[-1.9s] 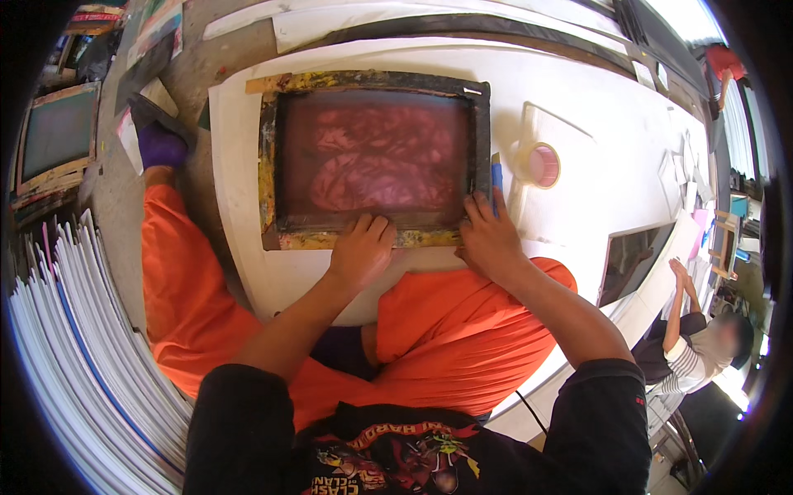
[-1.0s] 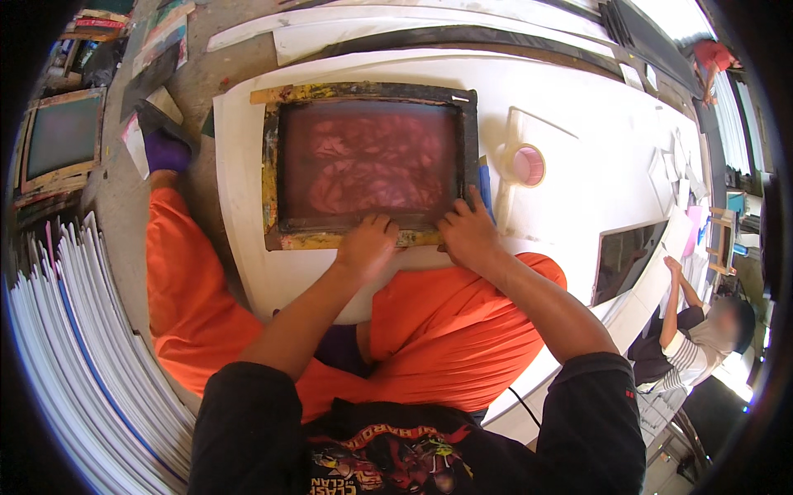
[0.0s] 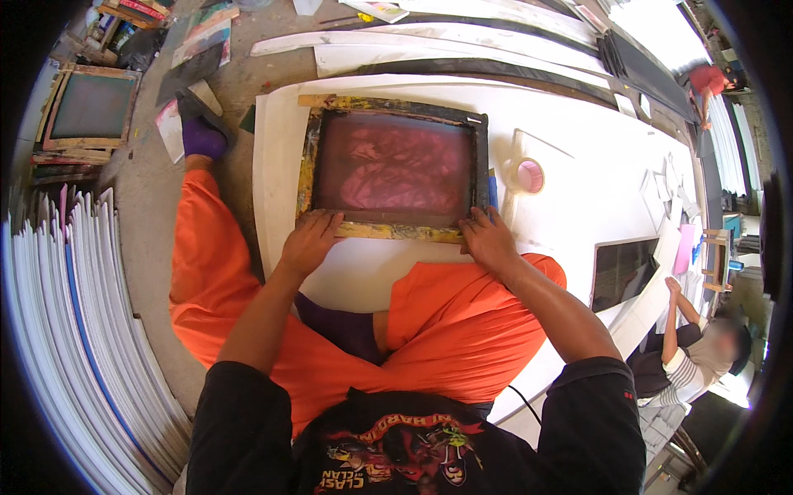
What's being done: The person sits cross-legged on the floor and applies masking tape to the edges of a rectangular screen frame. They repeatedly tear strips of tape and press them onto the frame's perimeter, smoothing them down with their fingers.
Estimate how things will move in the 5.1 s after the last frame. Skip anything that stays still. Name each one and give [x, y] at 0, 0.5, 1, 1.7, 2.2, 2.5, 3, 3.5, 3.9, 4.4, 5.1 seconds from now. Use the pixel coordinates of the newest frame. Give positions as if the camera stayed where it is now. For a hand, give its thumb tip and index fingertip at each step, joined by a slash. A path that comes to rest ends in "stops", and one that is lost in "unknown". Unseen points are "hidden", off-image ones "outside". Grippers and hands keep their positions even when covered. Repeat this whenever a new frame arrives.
wooden screen printing frame: [394, 166] [394, 166] [396, 166] [385, 148] [387, 147] [387, 147] [387, 147] [387, 147] [387, 147] [392, 149] [393, 150]
left hand: [341, 238]/[339, 211] [326, 235]/[325, 216] [316, 237]/[317, 222] [324, 226]/[322, 218] [391, 235]/[389, 194] [390, 225]/[388, 192] [333, 246]/[312, 211] [335, 241]/[326, 206] [328, 237]/[308, 201] [338, 249]/[320, 210] [331, 230]/[331, 195]
right hand: [462, 245]/[465, 222] [466, 241]/[481, 228] [471, 221]/[484, 230] [465, 209]/[466, 204] [395, 237]/[394, 186] [445, 234]/[457, 187] [448, 224]/[464, 182] [371, 239]/[361, 194] [329, 231]/[334, 194] [321, 214]/[336, 199] [334, 226]/[348, 208]

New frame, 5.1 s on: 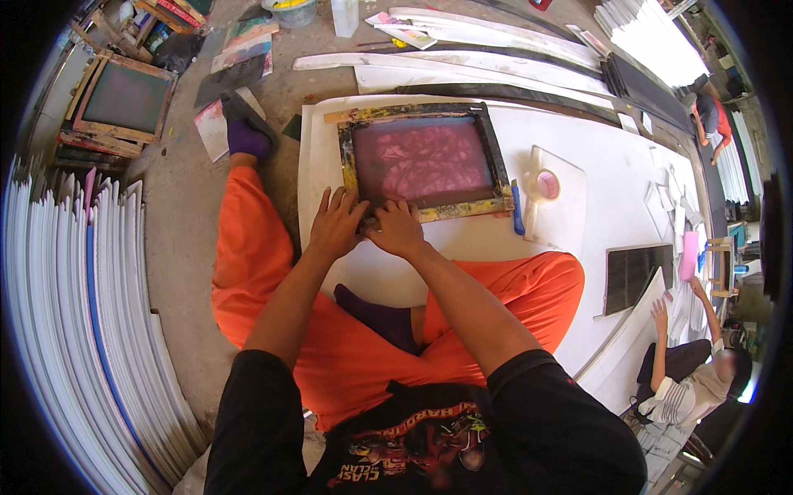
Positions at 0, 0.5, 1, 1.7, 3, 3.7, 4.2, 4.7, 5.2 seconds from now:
left hand: [363, 235]/[365, 200] [361, 237]/[359, 206] [363, 240]/[366, 212] [366, 243]/[361, 219] [352, 245]/[358, 215] [358, 242]/[357, 217] [358, 240]/[356, 221] [364, 238]/[360, 220] [366, 240]/[364, 223]
right hand: [365, 231]/[378, 216] [363, 236]/[373, 212] [378, 240]/[386, 210] [380, 239]/[383, 219] [368, 241]/[367, 224] [374, 239]/[368, 223] [409, 237]/[415, 213] [492, 197]/[502, 179] [493, 197]/[507, 189]

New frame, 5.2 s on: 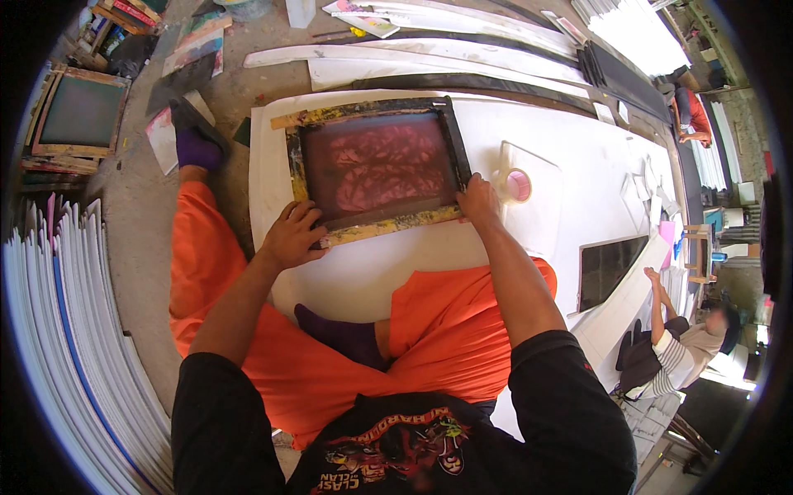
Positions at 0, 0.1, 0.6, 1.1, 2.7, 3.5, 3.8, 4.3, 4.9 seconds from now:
right hand: [459, 195]/[475, 187] [461, 195]/[476, 185] [466, 189]/[478, 187] [465, 193]/[477, 189] [473, 198]/[472, 193] [461, 190]/[477, 190] [468, 191]/[472, 190] [463, 211]/[470, 199] [465, 226]/[470, 220]

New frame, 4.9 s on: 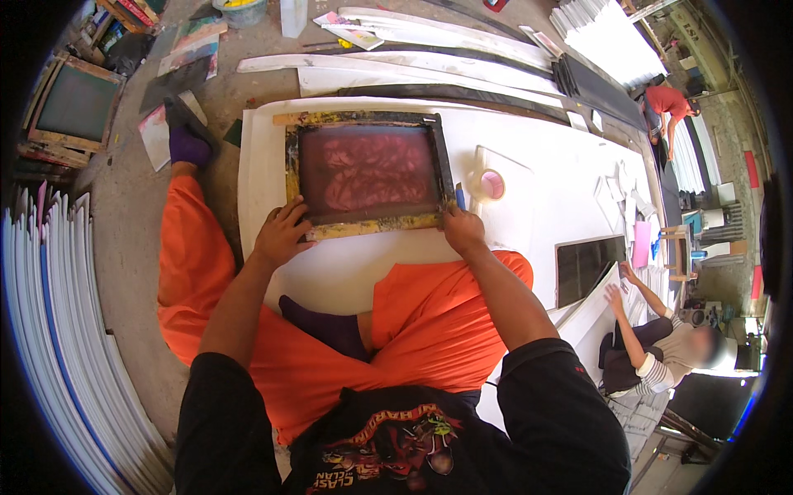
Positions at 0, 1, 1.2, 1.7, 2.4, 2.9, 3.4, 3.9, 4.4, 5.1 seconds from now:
wooden screen printing frame: [369, 171] [368, 168] [368, 168] [367, 170] [364, 172] [344, 180] [352, 177] [358, 173] stops
roll of tape: [488, 184] [488, 184] [488, 184] [488, 184] [488, 184] [488, 184] [488, 184] [460, 160] [383, 188] [397, 202]
left hand: [313, 244]/[305, 228] [307, 261]/[313, 230] [301, 256]/[301, 226] [303, 253]/[303, 221] [311, 253]/[302, 229] [286, 198]/[267, 185] [298, 230]/[278, 225] [312, 217]/[285, 211] [373, 161]/[368, 154] [363, 181]/[358, 186]
right hand: [443, 225]/[448, 220] [377, 257]/[360, 217] [393, 252]/[377, 212] [387, 251]/[376, 213] [396, 215]/[400, 237] [383, 204]/[410, 193] [444, 183]/[453, 165] [460, 172]/[464, 166] [395, 205]/[389, 162] [404, 223]/[401, 187]

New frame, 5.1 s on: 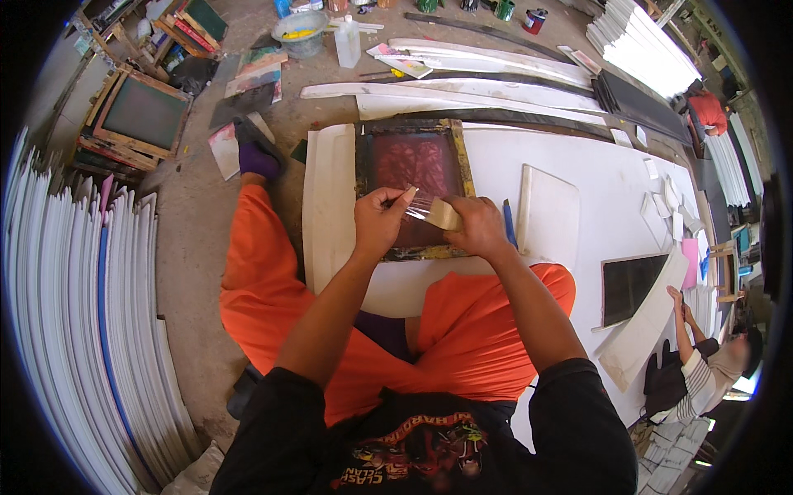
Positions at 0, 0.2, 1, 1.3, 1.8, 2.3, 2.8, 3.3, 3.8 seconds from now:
roll of tape: [445, 214] [455, 209] [480, 221] [487, 231] [490, 217] [491, 221] [492, 219] [485, 217] [493, 213]
strip of clear tape: [419, 205] [418, 195] [412, 219] [417, 232] [417, 223] stops
left hand: [413, 192]/[410, 197] [400, 183]/[399, 188] [358, 210]/[359, 217] [357, 224]/[358, 229] [353, 223]/[354, 230] [357, 222]/[355, 228] [358, 223]/[351, 227] stops
right hand: [452, 234]/[449, 201] [458, 224]/[463, 190] [476, 238]/[478, 203] [478, 252]/[478, 217] [481, 232]/[481, 205] [488, 236]/[490, 212] [491, 230]/[484, 208] [490, 226]/[480, 201] [504, 234]/[516, 230]

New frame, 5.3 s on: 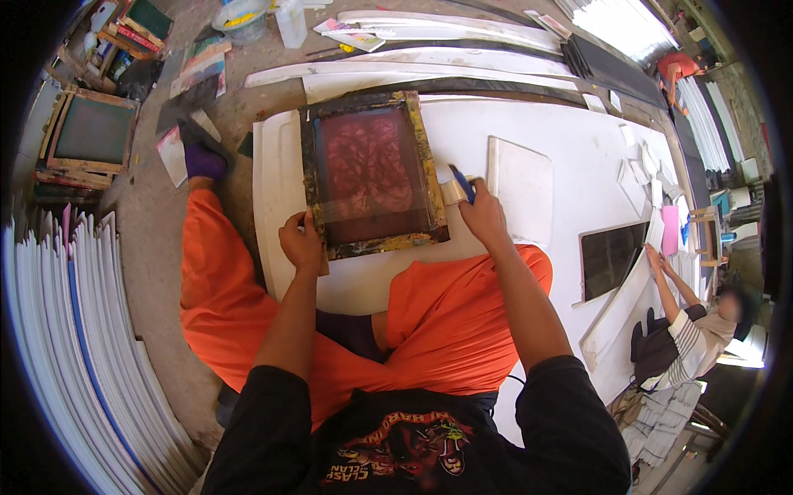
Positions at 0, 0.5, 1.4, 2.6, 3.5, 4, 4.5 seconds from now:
roll of tape: [458, 191] [506, 171] [497, 176] stops
blue utility knife: [463, 184] [506, 174] [476, 202] stops
strip of clear tape: [375, 203] [370, 194] [351, 143] [370, 178] [331, 120] [323, 117] [339, 143]
left hand: [310, 213]/[304, 216] [305, 187]/[302, 189] [341, 124]/[338, 126] [307, 168]/[304, 175] [303, 72]/[301, 73] [287, 61]/[286, 70] [263, 134]/[262, 141]
right hand: [465, 204]/[469, 190] [500, 192]/[517, 177] [400, 211]/[409, 184] [441, 194]/[436, 187] [342, 199]/[378, 161] [307, 170]/[335, 145] [417, 173]/[413, 161]

